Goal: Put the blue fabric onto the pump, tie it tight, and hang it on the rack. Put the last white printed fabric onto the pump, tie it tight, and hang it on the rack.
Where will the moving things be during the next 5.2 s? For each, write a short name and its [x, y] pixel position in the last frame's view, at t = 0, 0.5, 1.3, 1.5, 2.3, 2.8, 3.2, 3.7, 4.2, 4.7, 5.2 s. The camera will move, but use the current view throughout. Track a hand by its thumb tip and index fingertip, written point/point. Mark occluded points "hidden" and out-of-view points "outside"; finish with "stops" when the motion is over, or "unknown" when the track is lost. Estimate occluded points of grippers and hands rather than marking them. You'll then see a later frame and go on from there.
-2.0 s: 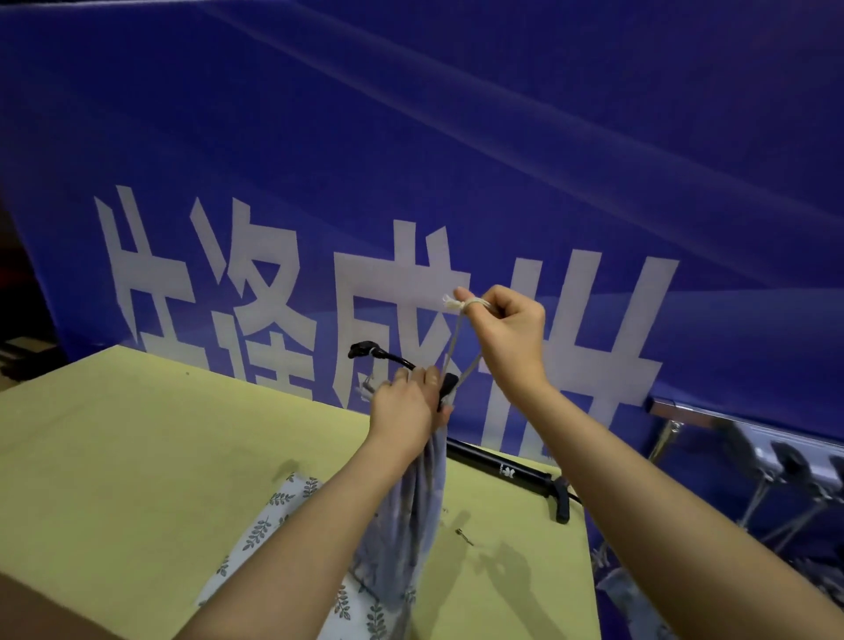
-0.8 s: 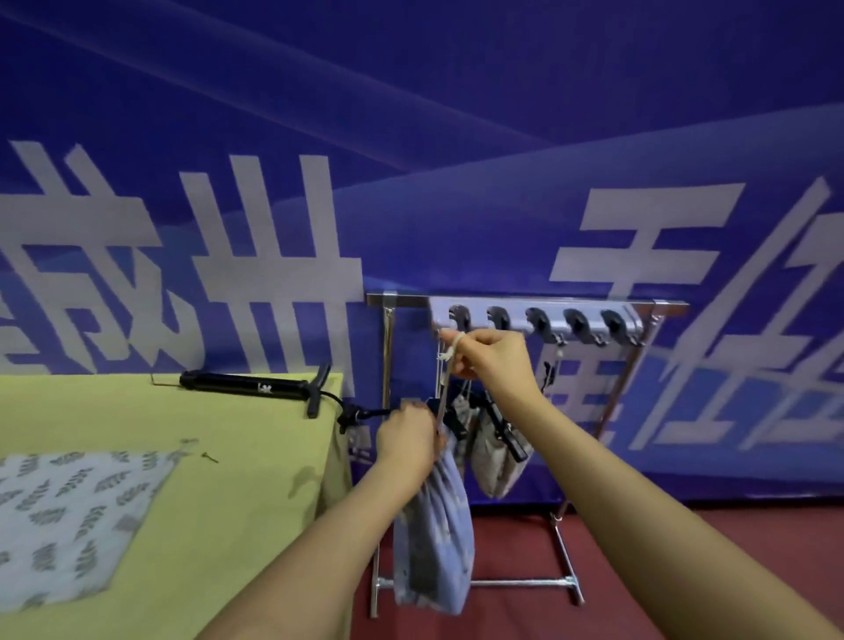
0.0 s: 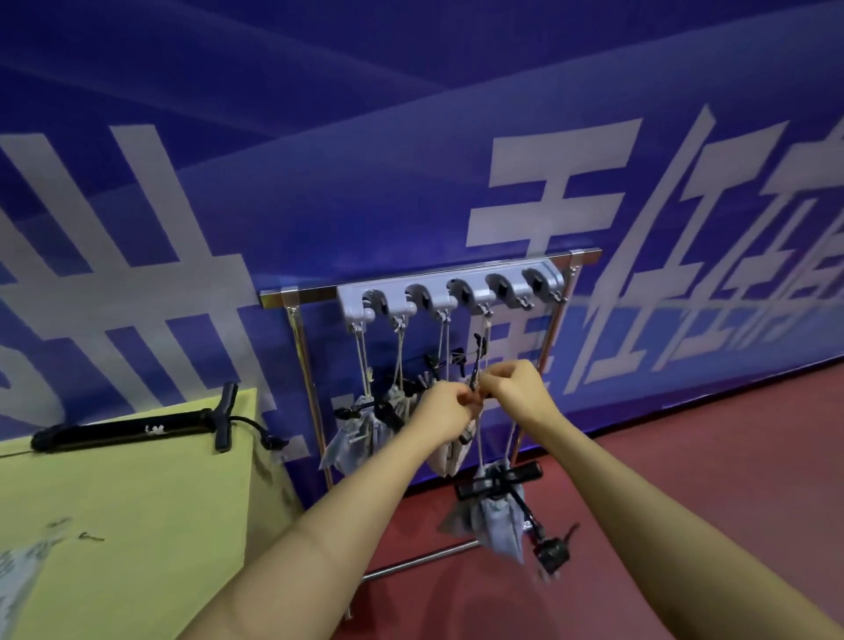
blue fabric drawstring bag: [496, 517] [550, 421] [538, 383] [546, 385] [471, 403] hidden hidden hidden hidden hidden hidden
black hand pump with blue cover: [498, 482] [551, 394] [542, 357] [538, 357] [474, 382] hidden hidden hidden hidden hidden hidden
white leaf-print drawstring bag: [18, 581] [18, 581] [18, 581] [18, 581] [18, 581] [18, 581] outside outside outside outside [13, 616]
left hand: [476, 404]/[473, 416] [514, 343]/[517, 352] [509, 326]/[515, 331] [503, 324]/[507, 328] [196, 431]/[204, 436] outside [21, 619]/[1, 614] outside outside outside outside
right hand: [479, 383]/[486, 402] [530, 327]/[536, 335] [535, 312]/[535, 316] [525, 318]/[528, 323] [241, 401]/[246, 411] [56, 554]/[42, 565] [46, 578]/[20, 579] [20, 556]/[21, 560] [69, 539]/[71, 519] [91, 539]/[104, 540] outside

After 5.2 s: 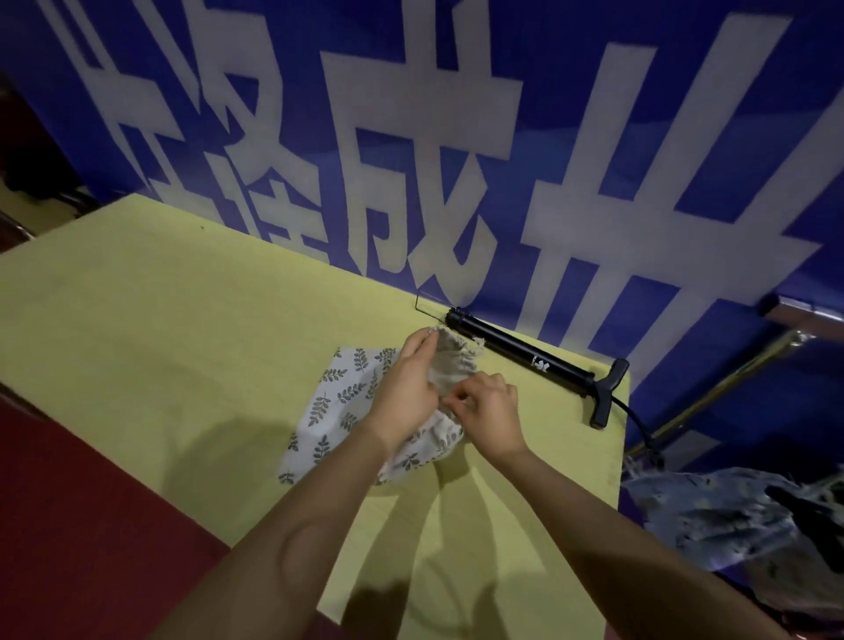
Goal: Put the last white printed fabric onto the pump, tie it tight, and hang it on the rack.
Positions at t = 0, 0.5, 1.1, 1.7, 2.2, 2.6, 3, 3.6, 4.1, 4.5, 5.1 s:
white leaf-print drawstring bag: [356, 412] [383, 401] [396, 398] [394, 394] [437, 426] [435, 425] [448, 455] [441, 433] [434, 431] [404, 389] [377, 373]
black hand pump: [525, 356] [525, 356] [520, 358] [538, 337] [550, 379] [559, 394] [559, 384] [546, 425] [540, 418] [525, 395] [522, 360]
left hand: [423, 381]/[434, 324] [452, 365]/[454, 315] [464, 356]/[467, 325] [456, 354]/[462, 319] [453, 349]/[450, 278] [433, 329]/[443, 252] [462, 383]/[512, 339] [445, 316]/[452, 323] [447, 333]/[467, 336] [470, 387]/[502, 345] [491, 364]/[480, 324]
right hand: [444, 393]/[447, 395] [512, 361]/[510, 350] [527, 369]/[532, 350] [535, 357]/[547, 336] [541, 407]/[549, 372] [558, 422]/[560, 394] [546, 406]/[560, 380] [536, 449]/[528, 421] [545, 434]/[532, 408] [538, 406]/[533, 368] [529, 372]/[523, 343]

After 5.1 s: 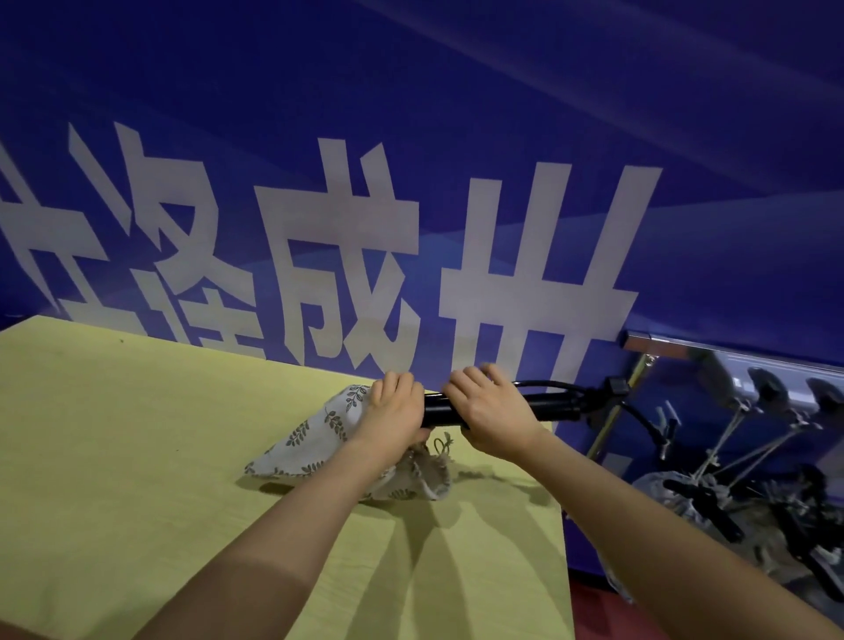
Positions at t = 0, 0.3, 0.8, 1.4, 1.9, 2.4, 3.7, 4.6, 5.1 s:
white leaf-print drawstring bag: [330, 446] [329, 447] [393, 483] [410, 471] [416, 473] [407, 489] [437, 474] [440, 489] [447, 485]
black hand pump: [455, 409] [447, 374] [422, 332] [442, 341] [441, 383] [418, 404] [445, 393] [457, 389] [463, 377]
left hand: [431, 418]/[416, 385] [423, 393]/[399, 373] [415, 375]/[385, 378] [425, 383]/[399, 368] [388, 372]/[397, 338] [378, 385]/[360, 360] [407, 366]/[420, 311] [431, 389]/[444, 328] [462, 354]/[443, 337]
right hand: [462, 418]/[453, 394] [448, 412]/[455, 397] [453, 406]/[444, 416] [430, 334]/[436, 334] [425, 372]/[446, 370] [405, 424]/[421, 417] [490, 384]/[487, 383] [490, 404]/[481, 395] [492, 385]/[492, 388]

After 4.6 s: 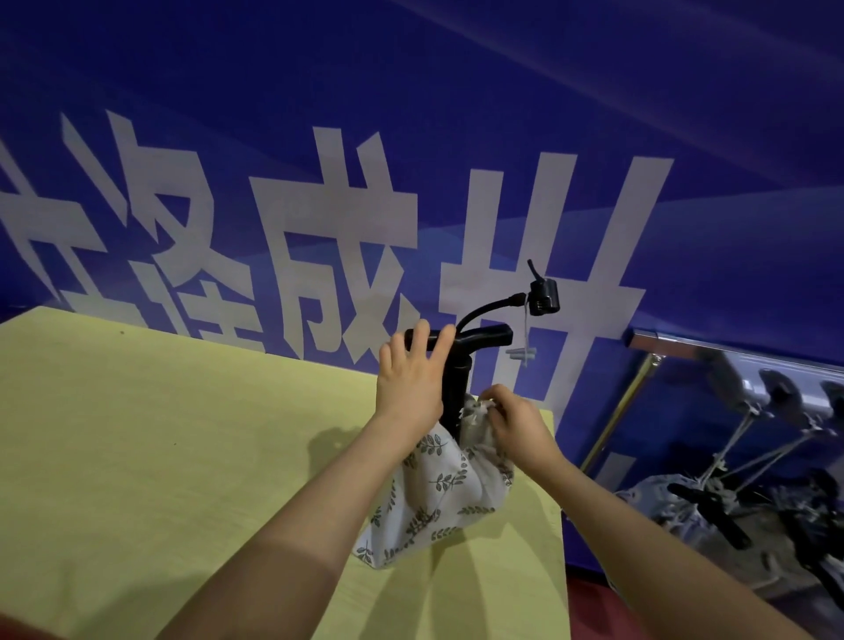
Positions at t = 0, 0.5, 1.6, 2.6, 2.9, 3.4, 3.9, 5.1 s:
white leaf-print drawstring bag: [435, 491] [442, 488] [419, 452] [498, 496] [570, 527] [808, 609] outside outside
black hand pump: [454, 389] [460, 377] [452, 349] [517, 366] [597, 357] outside outside outside
left hand: [428, 388]/[442, 326] [460, 353]/[441, 335] [442, 345]/[436, 324] [524, 353]/[509, 330] [599, 365]/[560, 347] outside/[751, 406] outside outside
right hand: [489, 404]/[480, 395] [491, 385]/[491, 388] [474, 244]/[483, 256] [555, 236]/[579, 277] [655, 243]/[680, 294] outside outside outside

